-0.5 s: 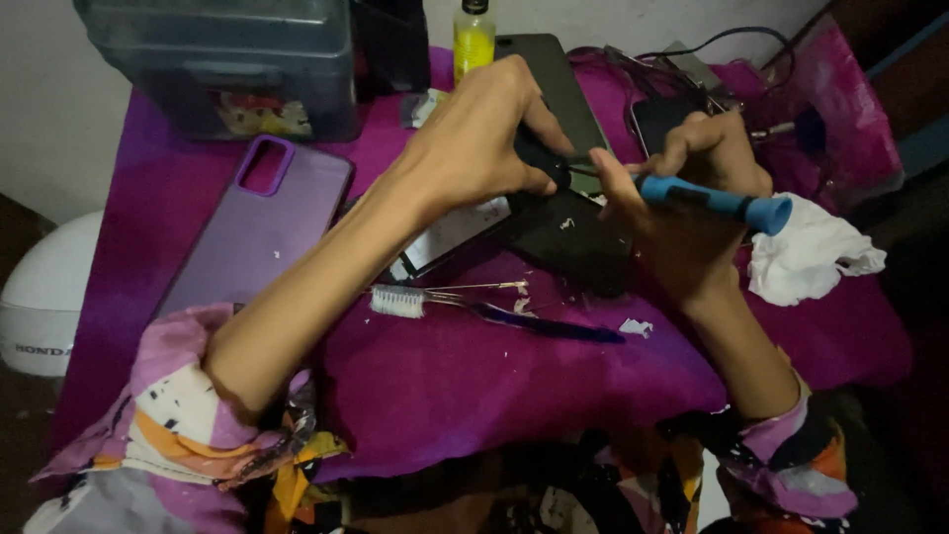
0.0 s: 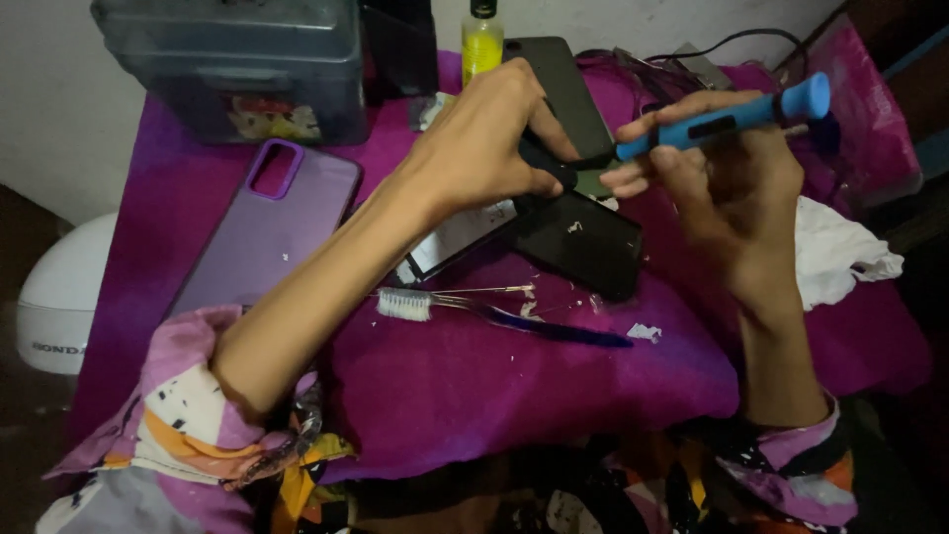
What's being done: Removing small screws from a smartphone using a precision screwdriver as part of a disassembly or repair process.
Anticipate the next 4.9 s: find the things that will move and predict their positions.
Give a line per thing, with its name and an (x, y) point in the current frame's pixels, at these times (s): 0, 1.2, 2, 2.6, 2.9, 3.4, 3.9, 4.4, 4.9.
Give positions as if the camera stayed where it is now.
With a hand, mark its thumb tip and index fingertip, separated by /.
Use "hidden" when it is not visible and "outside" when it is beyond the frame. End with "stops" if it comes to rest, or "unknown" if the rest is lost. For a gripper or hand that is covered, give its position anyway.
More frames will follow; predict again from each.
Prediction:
blue precision screwdriver: (700, 129) (734, 162) (732, 163) (758, 163) (753, 165) (762, 181) (763, 173) (757, 169) (773, 159)
black smartphone with exposed battery: (483, 214) (487, 183) (517, 176) (549, 186) (543, 175) stops
left hand: (563, 196)/(578, 153) (575, 167)/(571, 79) (607, 124)/(601, 71) (635, 130)/(655, 83) (621, 114)/(644, 55) (631, 119)/(659, 58) (634, 119)/(656, 60) (630, 118)/(653, 62) (636, 128)/(664, 80)
right hand: (657, 148)/(665, 119) (677, 155)/(693, 135) (761, 187)/(763, 152) (798, 174)/(762, 158) (742, 191)/(763, 153) (741, 186)/(749, 157) (740, 177)/(755, 147) (735, 172)/(751, 143) (758, 189)/(781, 140)

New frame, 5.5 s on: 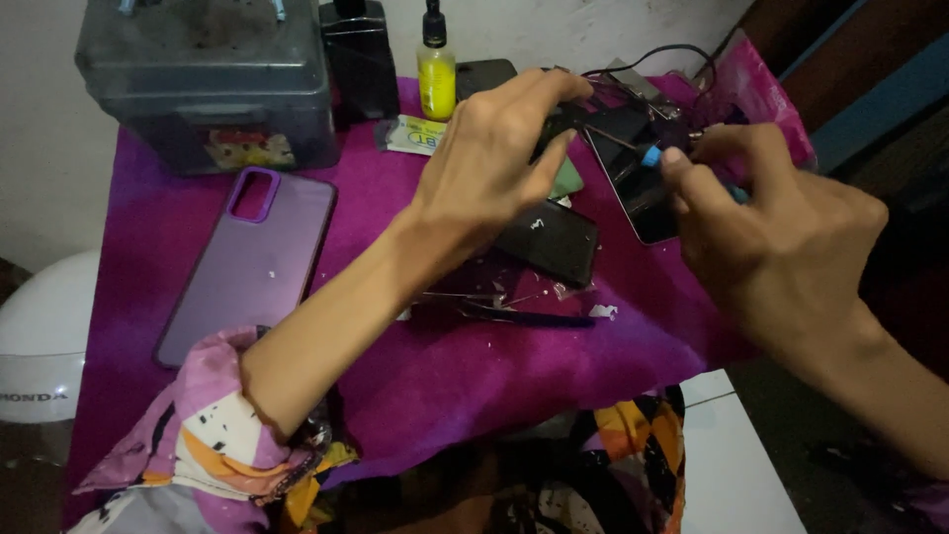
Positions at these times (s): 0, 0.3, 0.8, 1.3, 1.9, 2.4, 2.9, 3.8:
blue precision screwdriver: (670, 165) (672, 166) (672, 179) (677, 180) (678, 186) (680, 187) (684, 197) (678, 205)
left hand: (571, 136)/(583, 90) (569, 136)/(586, 96) (577, 140)/(589, 105) (586, 142)/(596, 111) (589, 145)/(599, 118) (585, 147)/(604, 121) (584, 145)/(605, 125) (594, 147)/(612, 128)
right hand: (667, 153)/(677, 165) (695, 149)/(673, 158) (666, 193)/(688, 169) (680, 208)/(696, 156) (671, 201)/(689, 172) (664, 196)/(684, 178) (651, 239)/(680, 169) (651, 210)/(647, 253)

